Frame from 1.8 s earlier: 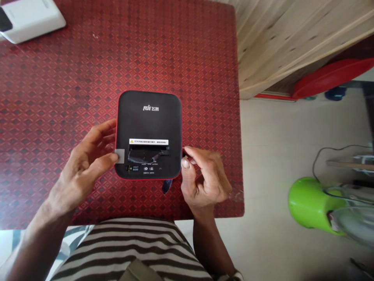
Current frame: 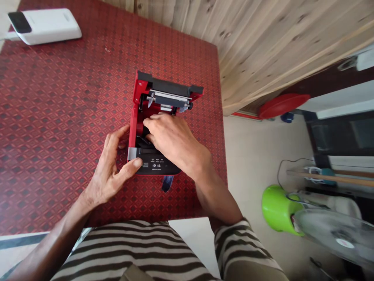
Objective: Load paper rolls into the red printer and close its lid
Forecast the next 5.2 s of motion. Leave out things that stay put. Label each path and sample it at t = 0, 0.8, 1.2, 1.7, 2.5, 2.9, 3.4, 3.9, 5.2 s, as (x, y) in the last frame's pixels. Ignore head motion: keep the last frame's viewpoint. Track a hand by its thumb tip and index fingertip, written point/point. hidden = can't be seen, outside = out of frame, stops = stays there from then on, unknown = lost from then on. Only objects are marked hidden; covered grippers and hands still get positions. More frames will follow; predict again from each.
black paper roll with white ends: (150, 130) (225, 134) (248, 143) (228, 147) (212, 132) (215, 132) (200, 128) (189, 129) (187, 128)
black paper roll with white ends: (185, 155) (185, 155) (185, 155) (185, 155) (185, 155) (185, 155) (185, 155) (185, 155) (214, 151)
right hand: (151, 131)/(145, 133) (213, 144)/(216, 128) (247, 155)/(233, 137) (231, 152)/(213, 139) (206, 135)/(207, 126) (208, 136)/(213, 126) (191, 130)/(197, 124) (182, 134)/(186, 126) (213, 155)/(205, 150)

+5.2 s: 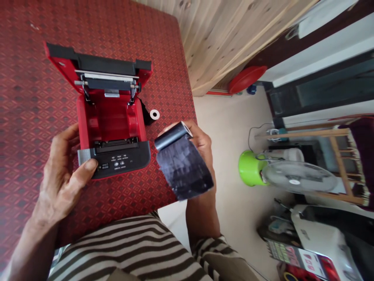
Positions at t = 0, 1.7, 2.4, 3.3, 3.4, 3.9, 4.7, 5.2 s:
black paper roll with white ends: (172, 136) (109, 165) (113, 157) (115, 135) (115, 132) (112, 124) stops
right hand: (171, 140)/(168, 136) (101, 213)/(112, 162) (124, 173)/(118, 147) unknown

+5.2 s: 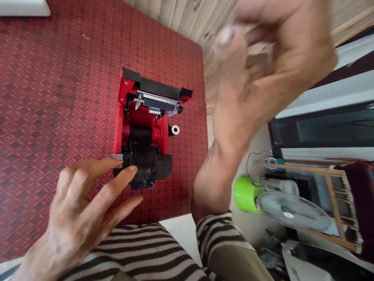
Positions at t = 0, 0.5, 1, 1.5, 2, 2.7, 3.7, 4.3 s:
black and red printer lid: (155, 88) (155, 88) (155, 88) (155, 88) (160, 95) (149, 125) (156, 87) (156, 87)
left hand: (130, 192)/(135, 170) (121, 182)/(134, 183) (127, 184)/(133, 183) unknown
right hand: (232, 26)/(235, 19) outside/(169, 31) (188, 135)/(183, 131) (146, 185)/(142, 173) (153, 182)/(149, 183) (148, 189)/(149, 177) (193, 161)/(185, 153) (176, 158)/(170, 151)

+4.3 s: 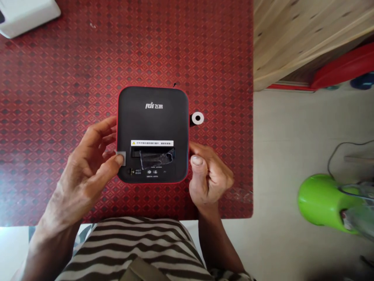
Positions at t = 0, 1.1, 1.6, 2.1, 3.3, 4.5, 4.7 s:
black paper roll with white ends: (197, 119) (197, 119) (197, 119) (197, 119) (197, 119) (177, 186) (146, 154)
black paper roll with white ends: hidden (145, 123) hidden hidden (197, 145) stops
left hand: (127, 154)/(120, 119) (135, 165)/(114, 123) (134, 163)/(114, 121) (137, 164)/(116, 119) (134, 166)/(115, 118) (127, 168)/(113, 125) (127, 166)/(114, 126)
right hand: (192, 156)/(183, 147) (144, 119)/(139, 122) unknown

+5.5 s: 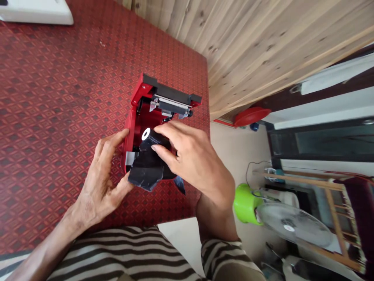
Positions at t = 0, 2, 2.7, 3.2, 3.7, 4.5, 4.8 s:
black and red printer lid: (169, 94) hidden (159, 125) (158, 125) (158, 126) (158, 126) (161, 121)
black paper roll with white ends: (157, 140) (149, 134) stops
right hand: (155, 144)/(150, 138) (162, 163)/(154, 158) (161, 165)/(161, 157) (160, 162)/(160, 157) (184, 163)/(188, 152) (178, 165)/(189, 149) (178, 163)/(189, 147)

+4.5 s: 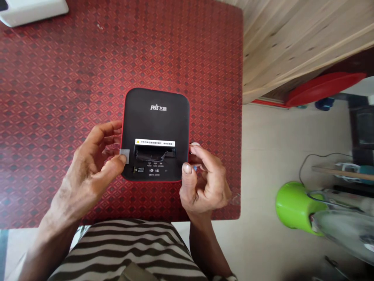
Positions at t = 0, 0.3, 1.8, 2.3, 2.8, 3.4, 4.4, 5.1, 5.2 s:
black and red printer lid: (157, 118) (159, 111) (165, 75) stops
left hand: (128, 153)/(126, 126) (129, 152)/(127, 124) (125, 175)/(119, 126) (140, 182)/(118, 125) (139, 185)/(118, 128) (138, 184)/(118, 128) (138, 183)/(118, 125) (136, 182)/(117, 126) (136, 181)/(118, 126)
right hand: (183, 165)/(196, 146) (183, 162)/(197, 143) (196, 156)/(208, 140) (160, 146)/(150, 140) (152, 132)/(142, 130) (151, 123)/(143, 117) (153, 126)/(144, 123) (152, 127)/(144, 119) (151, 127)/(141, 117)

